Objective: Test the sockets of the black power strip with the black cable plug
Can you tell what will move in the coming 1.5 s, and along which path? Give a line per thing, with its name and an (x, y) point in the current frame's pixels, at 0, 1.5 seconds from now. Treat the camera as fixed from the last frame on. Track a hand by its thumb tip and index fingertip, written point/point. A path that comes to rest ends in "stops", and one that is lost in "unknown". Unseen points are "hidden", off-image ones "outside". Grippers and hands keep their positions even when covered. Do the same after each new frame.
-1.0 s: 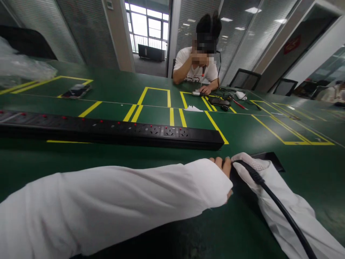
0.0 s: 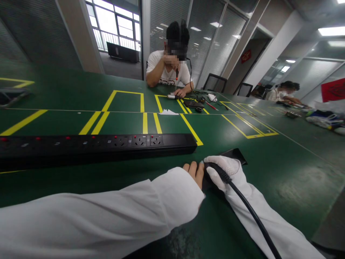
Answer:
left hand: (204, 186)/(202, 162) (204, 193)/(203, 163)

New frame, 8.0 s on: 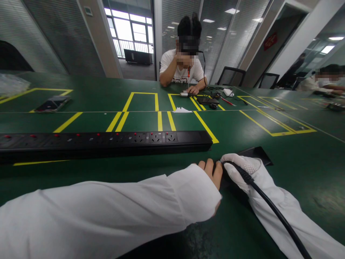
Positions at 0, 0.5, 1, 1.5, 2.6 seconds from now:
left hand: (217, 177)/(219, 161) (222, 194)/(220, 162) (218, 177)/(219, 162) (218, 178)/(219, 161) (216, 173)/(219, 162)

